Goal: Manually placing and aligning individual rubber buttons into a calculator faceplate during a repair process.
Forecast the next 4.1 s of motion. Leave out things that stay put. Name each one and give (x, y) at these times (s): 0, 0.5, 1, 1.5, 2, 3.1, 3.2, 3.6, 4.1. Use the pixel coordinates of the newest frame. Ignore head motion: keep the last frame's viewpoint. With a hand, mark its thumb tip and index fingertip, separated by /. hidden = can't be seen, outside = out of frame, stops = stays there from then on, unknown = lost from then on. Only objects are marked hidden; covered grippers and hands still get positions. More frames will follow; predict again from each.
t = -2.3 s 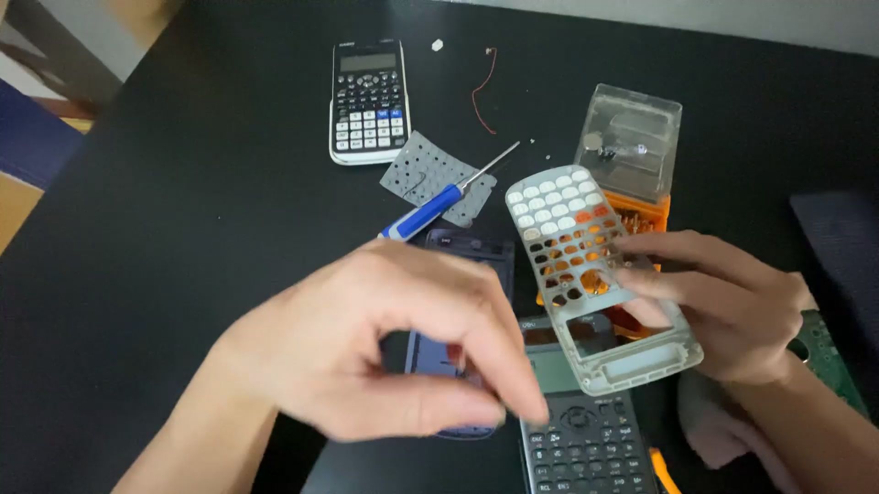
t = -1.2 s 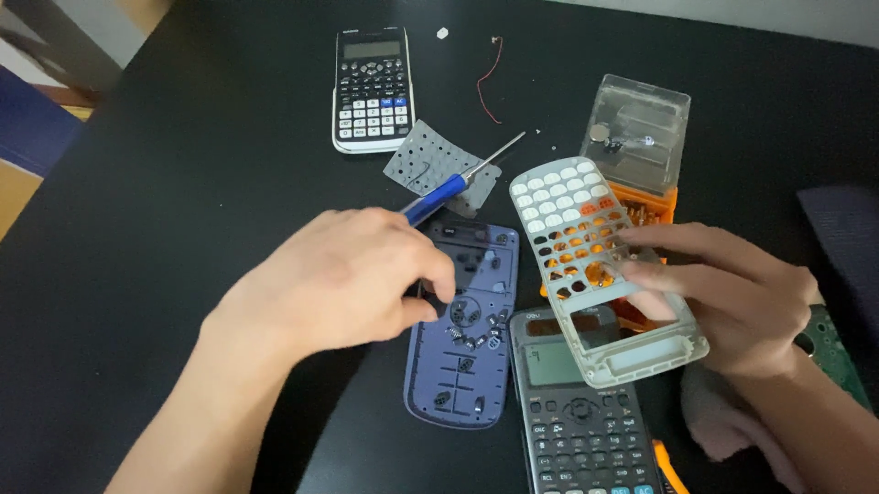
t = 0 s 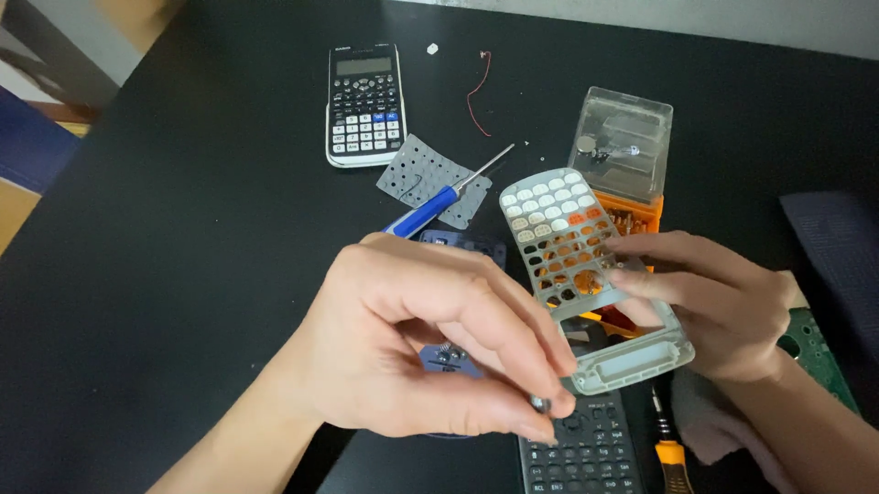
small black calculator button: hidden hidden (456, 385) (534, 399) (542, 455) hidden hidden hidden hidden
left hand: (538, 440)/(552, 385) (448, 307)/(463, 295) (444, 389)/(449, 382) (520, 401)/(555, 377) (517, 463)/(550, 426) (425, 401)/(451, 405) (428, 422)/(454, 417) (436, 385)/(439, 423) (462, 359)/(441, 362)

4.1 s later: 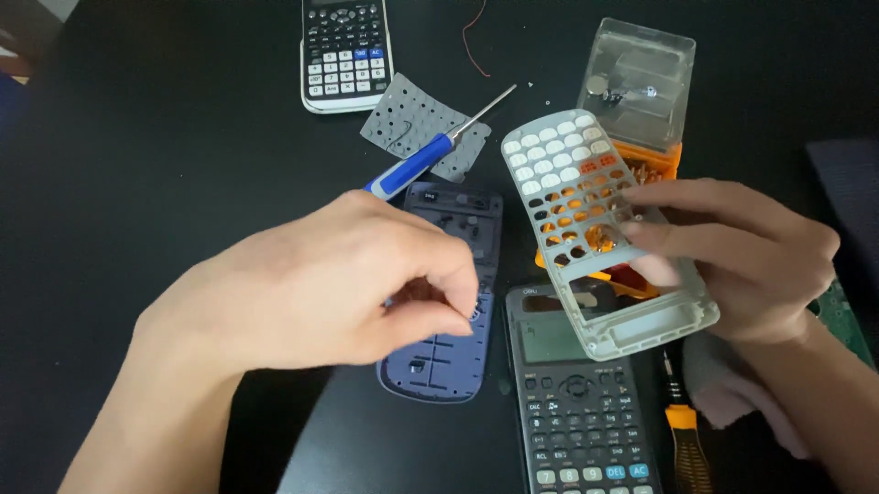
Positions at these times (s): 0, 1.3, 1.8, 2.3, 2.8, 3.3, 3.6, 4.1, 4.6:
small black calculator button: (416, 366) (416, 366) (415, 371) (433, 388) (487, 437) hidden hidden hidden hidden
left hand: (457, 326)/(435, 330) (410, 314)/(435, 321) (382, 357)/(393, 371) (409, 386)/(397, 384) (463, 470)/(441, 340) (479, 390)/(472, 335) (441, 330)/(436, 312) (470, 314)/(483, 304) (463, 331)/(471, 304)

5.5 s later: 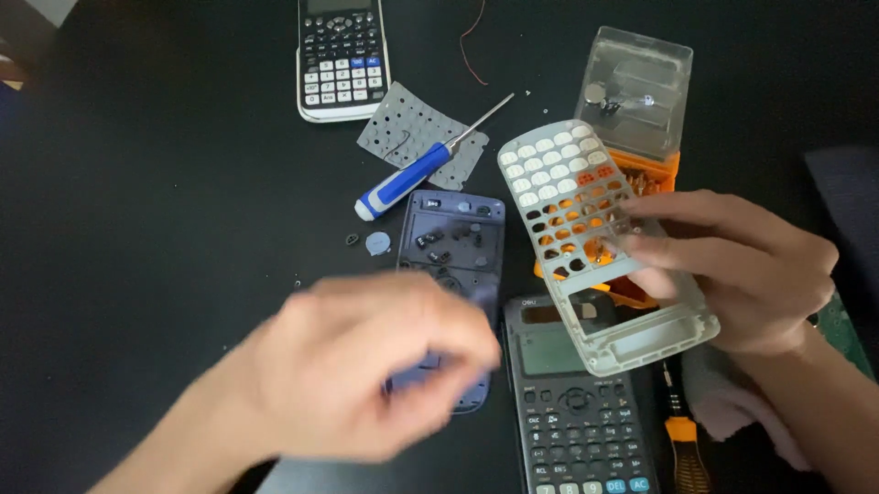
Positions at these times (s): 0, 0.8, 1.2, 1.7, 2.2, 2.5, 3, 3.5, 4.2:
light gray calculator faceplate: (603, 247) (598, 248) (599, 248) (606, 248) (601, 249) (603, 255) (586, 294) stops
small black calculator button: hidden hidden (494, 331) (506, 386) (480, 373) (485, 352) (457, 280) (477, 269) (508, 252)
left hand: (478, 349)/(481, 360) (463, 325)/(487, 331) (488, 341)/(493, 310) (505, 403)/(497, 334) (500, 389)/(469, 332) (492, 363)/(472, 326) (443, 279)/(451, 262) (480, 115)/(466, 79) (503, 269)/(493, 250)
right hand: (632, 270)/(627, 248) (626, 273)/(624, 245) (630, 270)/(625, 245) (641, 273)/(632, 246) (638, 277)/(627, 250) (637, 275)/(630, 257) (617, 294)/(623, 292) (626, 287)/(622, 291) (620, 293)/(620, 285)

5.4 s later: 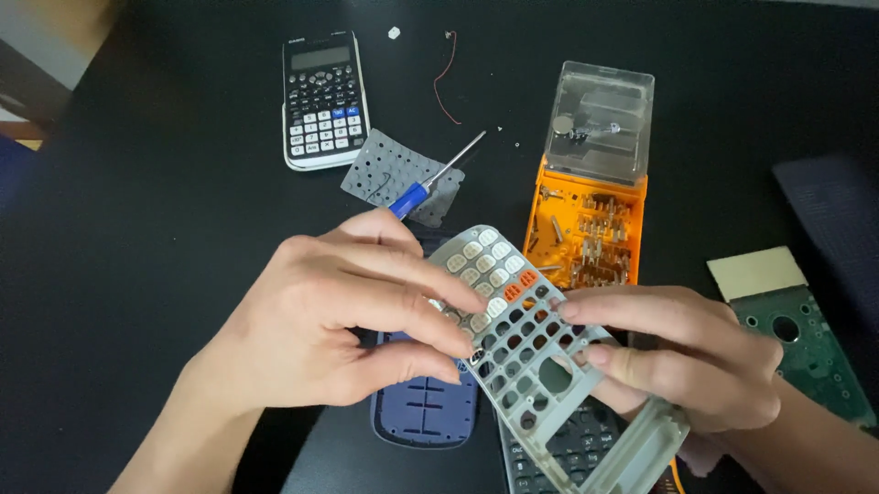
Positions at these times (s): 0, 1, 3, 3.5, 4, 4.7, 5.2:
light gray calculator faceplate: (549, 364) (568, 299) (651, 264) (654, 261) (638, 257) (611, 246) (605, 245)
small black calculator button: (475, 357) (501, 278) (584, 225) (589, 224) (572, 221) (550, 214) (542, 211)
left hand: (461, 383)/(467, 350) (416, 365)/(428, 327) (384, 289)/(397, 278) (368, 295)/(370, 308) (377, 322)/(365, 335) (371, 316)/(395, 323) (395, 329)/(398, 344)
right hand: (576, 370)/(592, 351) (606, 303)/(619, 302) (707, 266)/(677, 224) (696, 261)/(673, 216) (679, 257)/(661, 214) (627, 268)/(656, 237) (618, 263)/(651, 234)

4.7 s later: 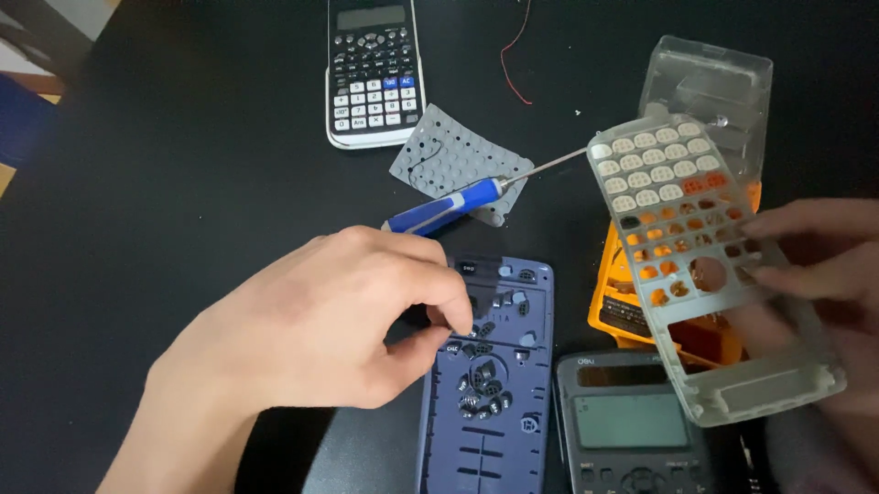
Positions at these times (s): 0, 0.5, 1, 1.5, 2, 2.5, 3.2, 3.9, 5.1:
light gray calculator faceplate: (706, 268) (699, 265) (699, 262) (698, 259) (697, 270) (690, 280) (675, 314) (640, 379) (658, 332)
small black calculator button: (630, 222) (621, 218) (621, 217) (621, 214) (617, 224) (610, 234) (598, 267) (550, 345) hidden
small black calculator button: hidden (473, 355) (522, 424) (482, 359) (525, 331) hidden hidden hidden (632, 480)
left hand: (426, 333)/(452, 343) (450, 348)/(452, 366) (520, 404)/(526, 409) (487, 345)/(478, 352) (523, 314)/(518, 359) (511, 235)/(553, 257) (445, 217)/(449, 189) (493, 269)/(550, 235) outside/(613, 448)
right hand: (723, 294)/(772, 264) (715, 289)/(765, 259) (725, 305)/(771, 266) (723, 291)/(746, 262) (726, 303)/(764, 289) (713, 310)/(754, 292) (711, 315)/(749, 332) (681, 385)/(701, 378) (697, 343)/(711, 340)

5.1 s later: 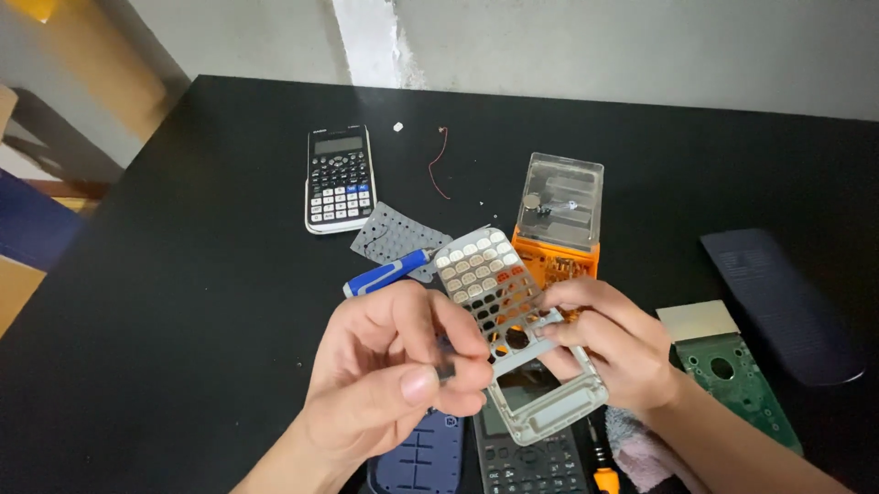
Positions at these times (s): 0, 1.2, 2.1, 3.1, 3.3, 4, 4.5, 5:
light gray calculator faceplate: (516, 333) (510, 375) (512, 376) (509, 374) (509, 376) (515, 373) (526, 354) (526, 352)
small black calculator button: (445, 370) (474, 353) (465, 344) (464, 344) (472, 342) (479, 331) (483, 325) (482, 324)
left hand: (438, 374)/(444, 363) (476, 366)/(464, 346) (463, 409)/(460, 345) (454, 371)/(453, 353) (462, 410)/(462, 351) (463, 380)/(464, 343) (404, 388)/(425, 393) (421, 390)/(438, 396)
right hand: (536, 337)/(548, 336) (532, 382)/(540, 371) (534, 382)/(545, 373) (532, 374)/(548, 371) (532, 376)/(549, 372) (534, 373)/(555, 363) (544, 347)/(566, 348) (544, 359)/(558, 344)

